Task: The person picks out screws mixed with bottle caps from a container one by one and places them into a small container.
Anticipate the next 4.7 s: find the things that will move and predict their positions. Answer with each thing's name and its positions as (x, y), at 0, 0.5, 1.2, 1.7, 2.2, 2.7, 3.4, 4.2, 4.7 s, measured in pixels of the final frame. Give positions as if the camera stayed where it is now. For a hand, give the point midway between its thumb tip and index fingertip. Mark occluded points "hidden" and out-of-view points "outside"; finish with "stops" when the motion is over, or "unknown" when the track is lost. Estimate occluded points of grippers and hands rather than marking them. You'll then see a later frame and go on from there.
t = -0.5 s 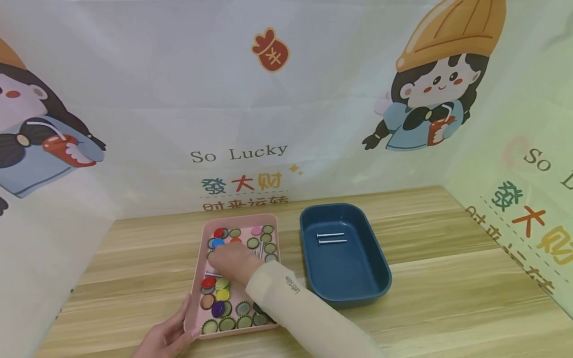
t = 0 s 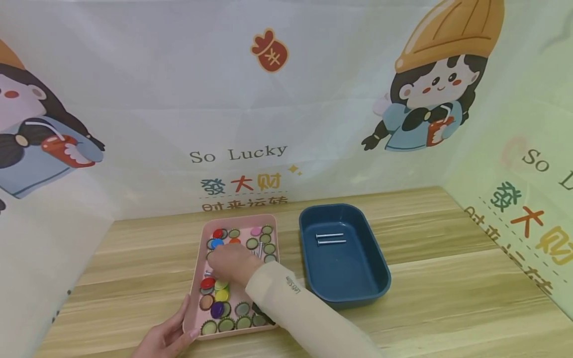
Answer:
silver screw: (213, 274) (214, 275) (222, 268) (234, 261) (252, 249) (270, 239) (296, 229) (323, 227) (330, 229)
right hand: (215, 264) (215, 266) (223, 259) (238, 251) (252, 242) (271, 232) (293, 226) (318, 222) (324, 224)

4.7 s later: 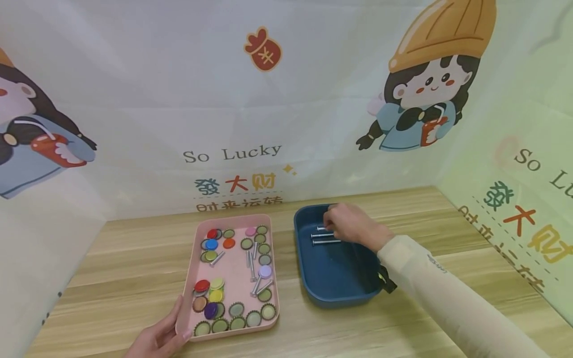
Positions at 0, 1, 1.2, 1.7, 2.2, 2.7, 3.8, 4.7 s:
silver screw: (325, 229) (322, 240) (322, 244) stops
right hand: (319, 223) (317, 236) (315, 237) (315, 243) (314, 243) (315, 234) (290, 228) (263, 241)

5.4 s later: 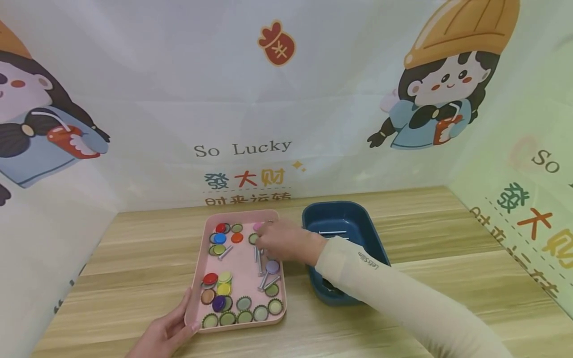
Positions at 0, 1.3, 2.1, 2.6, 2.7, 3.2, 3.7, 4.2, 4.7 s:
silver screw: (261, 263) hidden hidden hidden hidden (257, 266) (263, 261) (270, 253) (280, 245)
right hand: (259, 244) (251, 254) (250, 259) (250, 258) (248, 260) (250, 257) (257, 253) (266, 246) (275, 238)

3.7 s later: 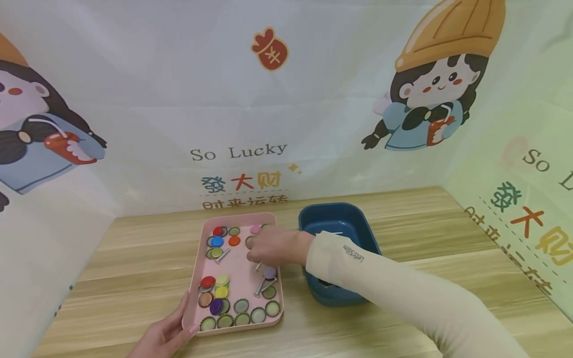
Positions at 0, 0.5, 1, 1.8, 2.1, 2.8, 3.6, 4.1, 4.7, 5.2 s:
silver screw: (260, 264) (267, 255) (276, 247) (302, 236) (311, 235) (323, 244) (331, 250) stops
right hand: (254, 255) (263, 248) (272, 240) (296, 232) (307, 230) (318, 232) (320, 245) (318, 240) (310, 232) (301, 227)

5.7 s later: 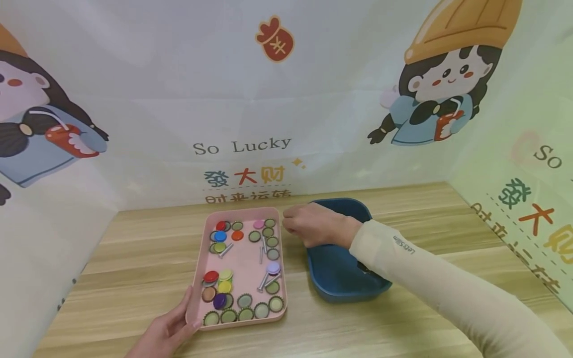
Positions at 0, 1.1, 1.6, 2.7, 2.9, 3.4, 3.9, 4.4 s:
right hand: (291, 227) (263, 232) (257, 240) (239, 237) (237, 237) (229, 238) (234, 238) (228, 241)

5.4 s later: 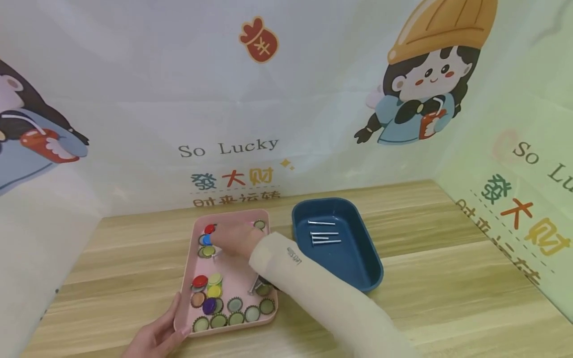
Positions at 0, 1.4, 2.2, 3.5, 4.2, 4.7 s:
silver screw: hidden (264, 230) (290, 232) (318, 239) (322, 248) (323, 247)

